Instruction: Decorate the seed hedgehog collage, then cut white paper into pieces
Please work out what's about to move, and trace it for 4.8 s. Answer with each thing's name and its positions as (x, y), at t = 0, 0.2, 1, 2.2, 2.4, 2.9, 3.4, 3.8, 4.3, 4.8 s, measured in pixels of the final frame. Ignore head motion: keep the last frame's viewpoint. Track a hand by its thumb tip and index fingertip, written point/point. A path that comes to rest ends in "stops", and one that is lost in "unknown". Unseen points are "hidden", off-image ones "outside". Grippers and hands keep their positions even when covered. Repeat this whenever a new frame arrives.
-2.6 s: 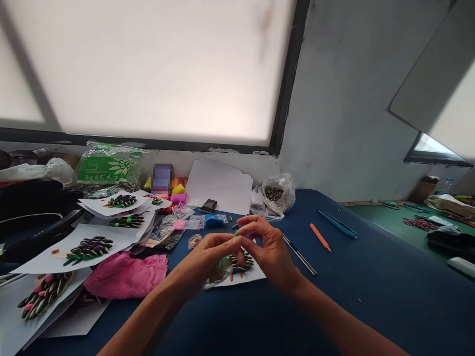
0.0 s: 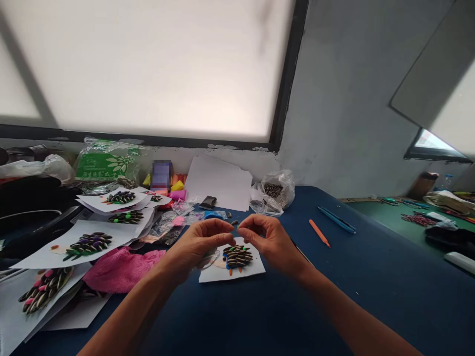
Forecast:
left hand: (237, 232)/(233, 235) (237, 231)/(228, 240) (238, 232)/(229, 239) (236, 228)/(233, 243) (237, 230)/(234, 245) (240, 232)/(239, 248) (239, 231)/(241, 242) (238, 231)/(230, 237) (239, 236)/(234, 236) (240, 235)/(237, 243)
right hand: (235, 230)/(236, 232) (232, 238)/(232, 237) (231, 241)/(229, 243) (239, 226)/(236, 228) (236, 229)/(244, 235) (231, 244)/(246, 243) (231, 240)/(246, 242) (232, 236)/(246, 241) (242, 223)/(241, 229) (240, 233)/(237, 238)

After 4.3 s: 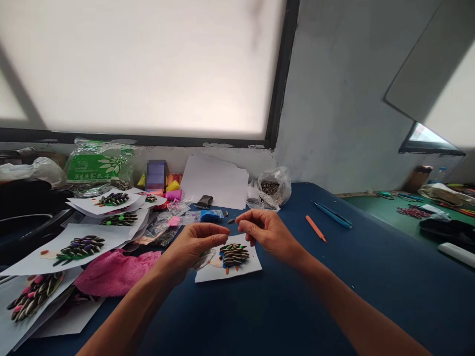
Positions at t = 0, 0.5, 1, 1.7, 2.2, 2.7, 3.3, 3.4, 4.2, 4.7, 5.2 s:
small clear bag of green clay: (203, 259) (206, 262) (207, 261) (207, 266) (208, 268) (208, 270) (208, 271) stops
left hand: (234, 235)/(230, 235) (235, 233)/(233, 242) (237, 231)/(224, 237) (234, 237)/(226, 249) (231, 243)/(227, 252) (229, 245)/(227, 255) (229, 246)/(226, 256) (229, 246)/(226, 256) (239, 252)/(227, 272) (237, 252)/(228, 266) (233, 251)/(230, 266)
right hand: (237, 221)/(236, 227) (235, 231)/(233, 236) (225, 245)/(225, 246) (238, 252)/(237, 254) (241, 251)/(235, 254) (236, 248)/(234, 253) (231, 256)/(239, 257) (231, 254)/(239, 256) (233, 250)/(235, 254) (236, 250)/(235, 256) (230, 251)/(236, 254)

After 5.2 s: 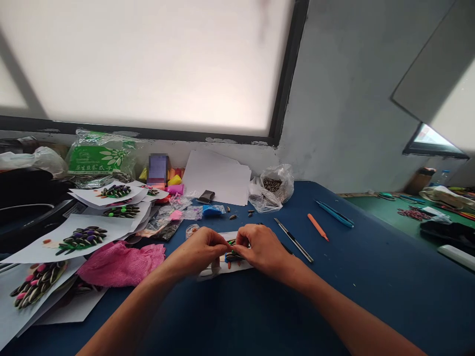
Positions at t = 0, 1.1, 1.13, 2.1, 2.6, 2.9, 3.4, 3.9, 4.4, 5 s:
small green clay ball: (232, 242) hidden hidden hidden hidden (240, 243) (230, 244) (226, 254) (221, 264) (229, 254)
left hand: (236, 247)/(232, 261) (236, 249)/(233, 256) (237, 249)/(234, 254) (241, 230)/(229, 250) (244, 225)/(232, 258) (236, 231)/(227, 252) (227, 238)/(222, 251) (218, 239)/(217, 247) (215, 241)/(216, 249) (203, 251)/(211, 255)
right hand: (233, 247)/(238, 250) (237, 243)/(236, 249) (237, 243)/(236, 249) (246, 226)/(237, 232) (231, 239)/(234, 242) (238, 247)/(234, 249) (237, 246)/(234, 249) (220, 258)/(218, 259) (235, 244)/(232, 248) (225, 266)/(222, 267)

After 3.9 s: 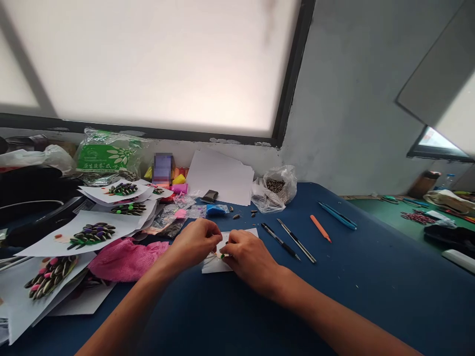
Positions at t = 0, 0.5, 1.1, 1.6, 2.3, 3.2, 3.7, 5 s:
small clear bag of green clay: (209, 260) hidden hidden hidden hidden (215, 275) (216, 280) (227, 238)
seed hedgehog collage on white paper: (227, 252) (234, 255) (231, 255) (231, 255) (231, 255) (234, 255) (237, 255) (236, 259)
small green clay ball: (230, 252) (226, 263) (233, 252) (240, 244) (241, 249) hidden hidden (242, 251)
left hand: (223, 238)/(221, 246) (219, 239)/(220, 247) (207, 250)/(215, 254) (206, 250)/(215, 254) (207, 250)/(214, 254) (233, 253)/(238, 260) (233, 255)/(239, 258) (239, 219)/(237, 216)
right hand: (224, 256)/(222, 258) (239, 243)/(236, 247) (229, 265)/(226, 266) (241, 244)/(238, 247) (248, 247)/(245, 253) (245, 247)/(245, 251) (245, 244)/(245, 249) (237, 234)/(235, 238)

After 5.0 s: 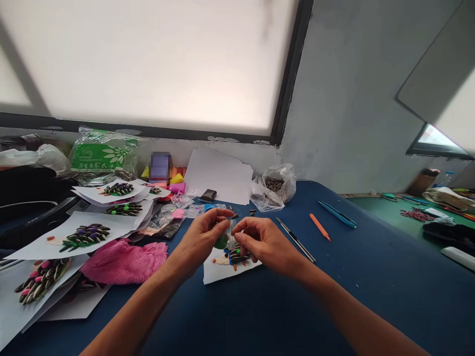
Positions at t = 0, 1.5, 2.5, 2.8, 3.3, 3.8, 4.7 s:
small clear bag of green clay: (225, 238) (231, 235) (233, 233) (233, 232) (234, 229) (233, 233) (231, 226)
left hand: (236, 219)/(235, 216) (248, 235)/(247, 243) (246, 225)/(243, 241) (246, 226)/(242, 239) (244, 224)/(238, 232) (245, 231)/(239, 223) (239, 226)/(238, 221)
right hand: (234, 235)/(232, 239) (233, 236)/(220, 230) (236, 234)/(237, 242) (237, 233)/(233, 233) (242, 227)/(236, 231) (238, 235)/(232, 235) (242, 224)/(240, 228)

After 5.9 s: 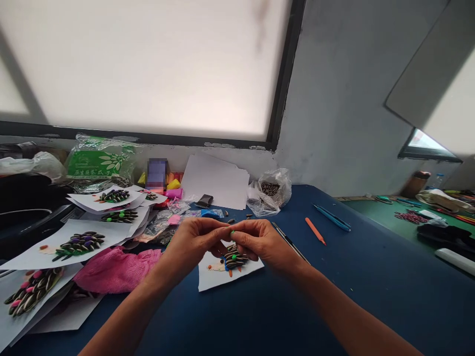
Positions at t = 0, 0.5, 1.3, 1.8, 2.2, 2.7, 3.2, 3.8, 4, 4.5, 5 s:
left hand: (241, 229)/(239, 235) (241, 228)/(242, 236) (243, 233)/(240, 237) (241, 232)/(237, 244) (239, 229)/(235, 236) (231, 215)/(228, 230) (232, 222)/(227, 225) (237, 227)/(236, 225) (241, 228)/(240, 230) (231, 226)/(232, 220) (212, 205)/(206, 221)
right hand: (230, 233)/(225, 236) (227, 234)/(241, 228) (228, 230)/(233, 238) (225, 242)/(238, 237) (227, 241)/(235, 238) (232, 232)/(230, 236) (233, 229)/(225, 229) (232, 226)/(231, 219) (231, 229)/(226, 216) (239, 221)/(231, 214) (212, 308)/(199, 310)

